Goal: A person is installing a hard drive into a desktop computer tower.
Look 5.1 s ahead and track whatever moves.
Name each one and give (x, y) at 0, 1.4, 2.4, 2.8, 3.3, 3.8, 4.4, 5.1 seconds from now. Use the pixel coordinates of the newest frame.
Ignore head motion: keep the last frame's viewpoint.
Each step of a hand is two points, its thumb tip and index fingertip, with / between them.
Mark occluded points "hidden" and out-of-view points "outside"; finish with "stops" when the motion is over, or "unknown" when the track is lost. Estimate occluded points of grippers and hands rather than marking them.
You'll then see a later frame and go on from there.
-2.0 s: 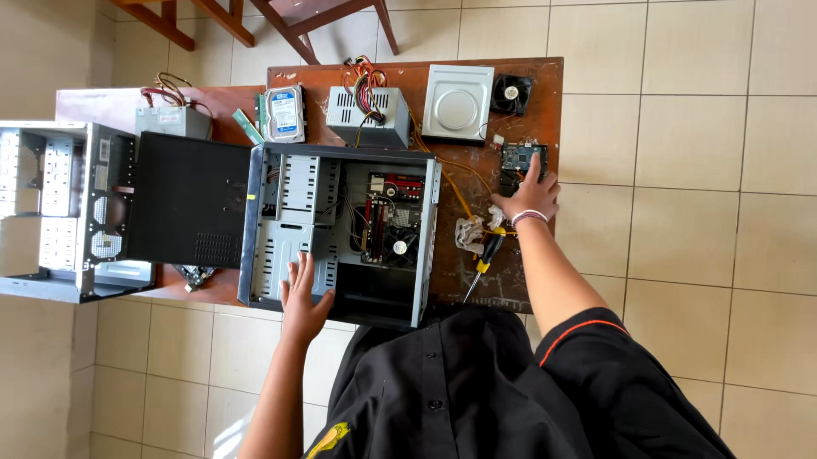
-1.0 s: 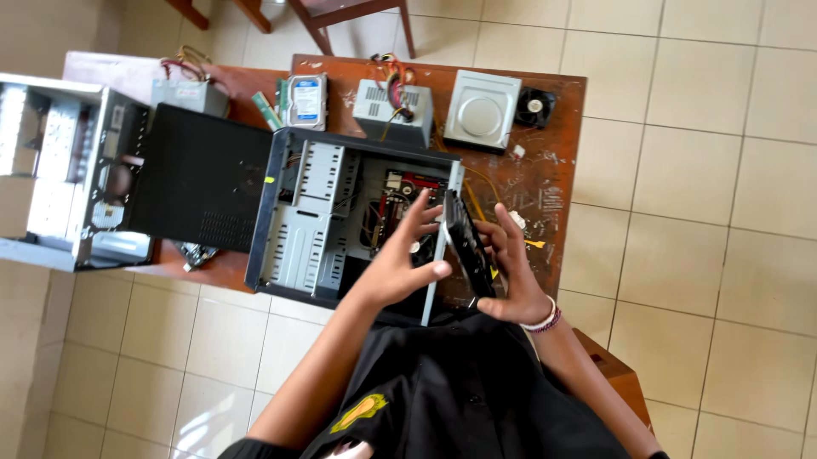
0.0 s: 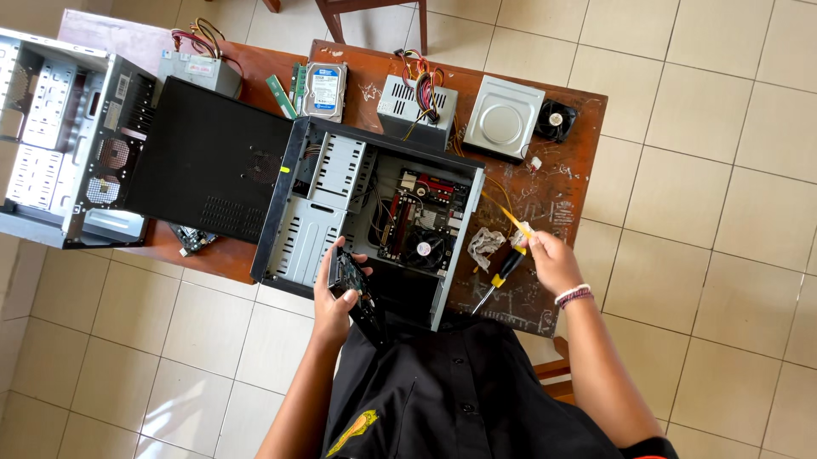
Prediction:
hard drive with white label and blue circuit board: (356, 293) (328, 290) (281, 237) (173, 236) (111, 237) (119, 238) (144, 227) (172, 223)
orange SATA cable: (503, 210) (529, 165) (459, 200) (325, 190) (245, 209) (228, 241) (224, 261) (265, 286)
left hand: (354, 292)/(340, 239) (326, 259)/(356, 258) (293, 294)/(297, 179) (191, 290)/(189, 165) (98, 305)/(153, 170) (78, 303)/(170, 178) (137, 281)/(182, 166) (108, 221)/(244, 159)
right hand: (533, 244)/(522, 249) (576, 205)/(564, 207) (397, 259)/(405, 250) (274, 258)/(289, 245) (193, 261)/(206, 257) (183, 281)/(191, 279) (174, 296)/(175, 294) (221, 270)/(239, 264)

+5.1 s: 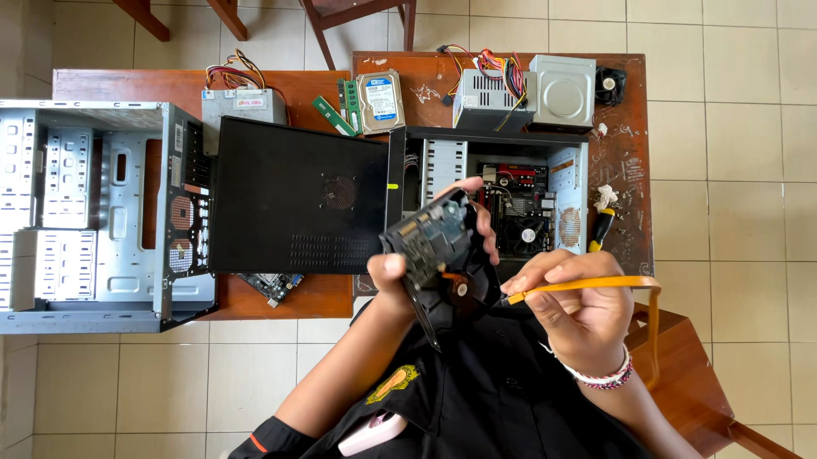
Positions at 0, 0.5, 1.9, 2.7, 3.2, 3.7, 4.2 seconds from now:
hard drive with white label and blue circuit board: (442, 264) (478, 301) (493, 319) (478, 301) (476, 309) (474, 314) (471, 258)
orange SATA cable: (654, 293) (713, 343) (687, 414) (652, 229) (648, 238) (618, 244) (583, 212)
left hand: (396, 278)/(479, 181) (463, 367)/(534, 236) (467, 384)/(548, 251) (464, 282)/(538, 263) (462, 266)/(534, 281) (465, 274)/(528, 272) (486, 285)/(507, 176)
right hand: (532, 296)/(554, 285) (547, 329)/(558, 331) (555, 369)/(543, 356) (518, 250)/(509, 232) (500, 240)/(497, 238) (501, 236)/(492, 243) (536, 223)/(521, 196)

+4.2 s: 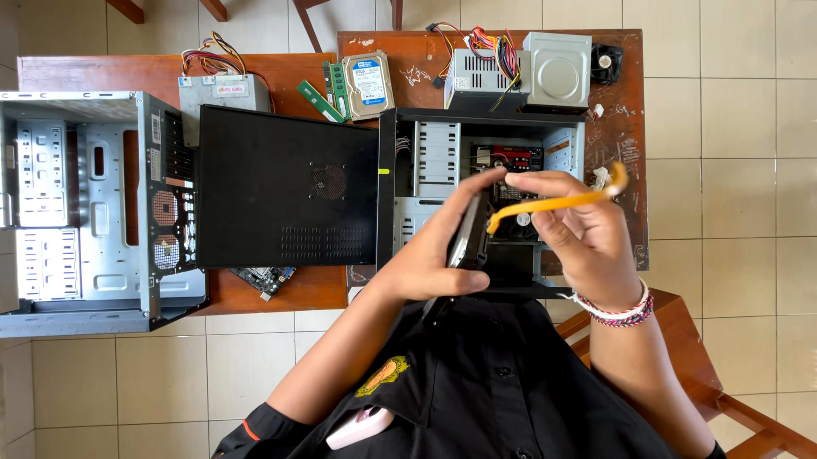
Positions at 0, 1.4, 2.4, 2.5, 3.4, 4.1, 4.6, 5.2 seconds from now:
hard drive with white label and blue circuit board: (465, 249) (529, 231) (569, 245) (570, 248) (510, 280) (495, 298) (477, 293) (455, 286)
orange SATA cable: (581, 199) (584, 177) (555, 199) (551, 198) (530, 221) (530, 228) (491, 225) (487, 222)
left hand: (481, 277)/(501, 162) (549, 273)/(471, 185) (657, 373)/(539, 213) (643, 386)/(529, 220) (521, 373)/(421, 245) (488, 321)/(455, 278) (474, 317)/(442, 271) (443, 307)/(425, 263)
right hand: (532, 211)/(516, 182) (554, 266)/(568, 265) (565, 268)/(552, 234) (564, 266)/(550, 231) (527, 282)/(531, 263) (502, 306)/(502, 289) (486, 292)/(481, 277) (470, 286)/(459, 271)

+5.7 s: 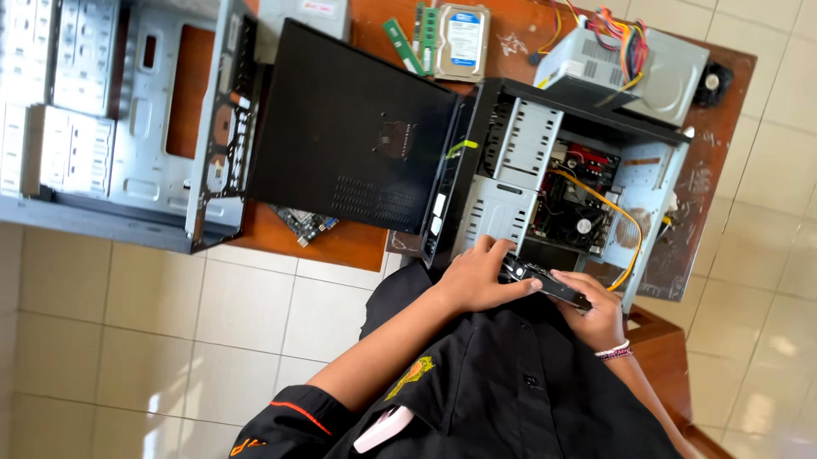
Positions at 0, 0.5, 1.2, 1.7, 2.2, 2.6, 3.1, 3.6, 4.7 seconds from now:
hard drive with white label and blue circuit board: (545, 282) (583, 260) (633, 260) (671, 252) (623, 184) (603, 177) (650, 179) (728, 237) (714, 276)
orange SATA cable: (629, 221) (666, 219) (787, 227) outside (768, 211) (749, 209) (758, 224) (799, 254) (759, 283)
left hand: (536, 288)/(514, 250) (554, 234)/(556, 233) (593, 229)/(593, 222) (536, 215)/(517, 192) (527, 199)/(513, 169) (515, 190)/(498, 155) (525, 170)/(518, 124) (524, 178)/(550, 150) (535, 163)/(540, 142)
right hand: (548, 295)/(552, 278) (585, 275)/(595, 263) (669, 288)/(661, 271) (697, 277)/(699, 258) (631, 218)/(643, 208) (610, 206)/(622, 195) (649, 208)/(655, 210) (720, 272)/(728, 272) (705, 309)/(716, 309)

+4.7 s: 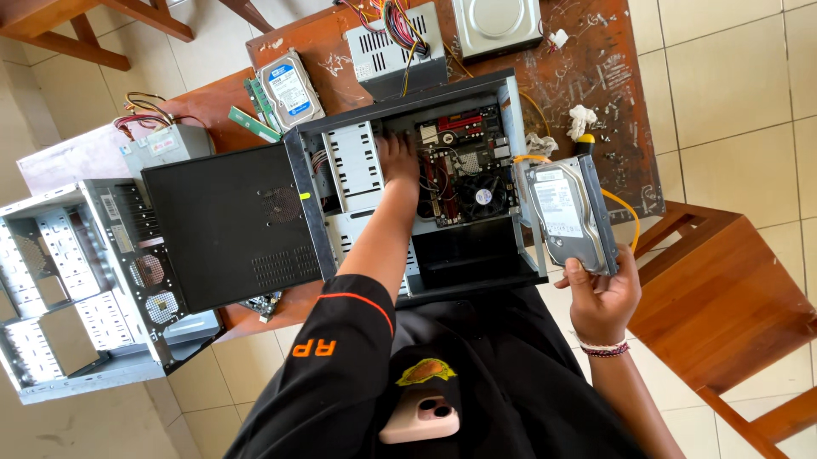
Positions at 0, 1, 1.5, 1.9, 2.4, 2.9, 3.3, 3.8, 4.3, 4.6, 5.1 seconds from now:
hard drive with white label and blue circuit board: (571, 215) (572, 226) (575, 224) (571, 223) (566, 224) (483, 193) (416, 159) (424, 157) (421, 170) (424, 177) (424, 188)
orange SATA cable: (620, 203) (618, 215) (619, 216) (614, 215) (608, 214) (582, 186) (560, 124) (542, 123) (533, 127) (520, 135) (510, 142)
bundle of thin internal case wires: (424, 172) (444, 172) (441, 165) (438, 185) (427, 171) (406, 172) hidden hidden hidden hidden hidden
left hand: (412, 158)/(408, 135) (433, 168)/(416, 142) (431, 164)/(437, 156) (436, 184)/(436, 176) (472, 191)/(460, 154) (366, 212)/(359, 197) (333, 207)/(313, 193) (353, 214)/(323, 194) (359, 219)/(330, 201) stops
right hand: (573, 257)/(588, 251) (577, 270)/(589, 260) (578, 267)/(592, 256) (574, 264)/(588, 253) (571, 266)/(584, 254) (500, 229)/(513, 217) (438, 180)/(446, 160) (442, 172)/(447, 157) (435, 184)/(439, 170) (439, 192)/(438, 178) (440, 202)/(438, 190)

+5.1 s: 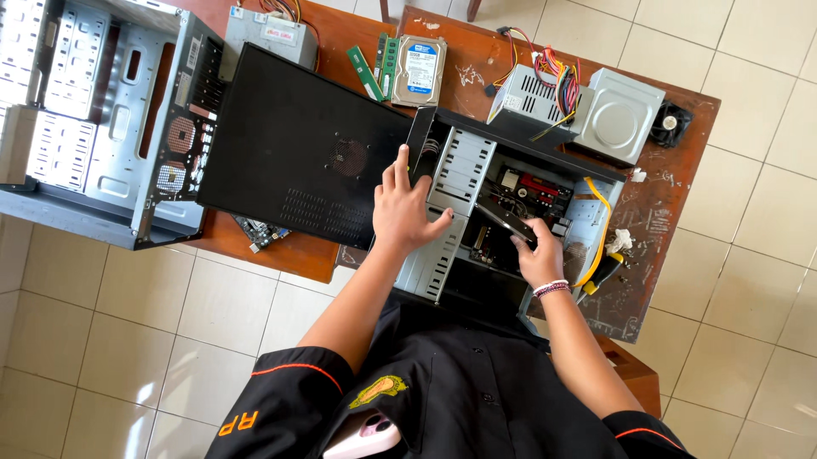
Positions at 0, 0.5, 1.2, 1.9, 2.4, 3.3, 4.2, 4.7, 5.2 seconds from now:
hard drive with white label and blue circuit board: (506, 219) (511, 210) (511, 215) (510, 216) (509, 218) (510, 215) (508, 208) (505, 217) (528, 205)
orange SATA cable: (606, 227) (614, 222) (606, 216) (602, 219) (601, 217) (603, 214) (603, 207) (603, 215) (598, 229)
right hand: (511, 239)/(517, 228) (516, 224)/(520, 210) (518, 229)/(520, 210) (513, 231)/(516, 212) (513, 233)/(516, 214) (515, 229)/(521, 212) (513, 221)/(515, 201) (508, 230)/(514, 214) (532, 230)/(545, 224)

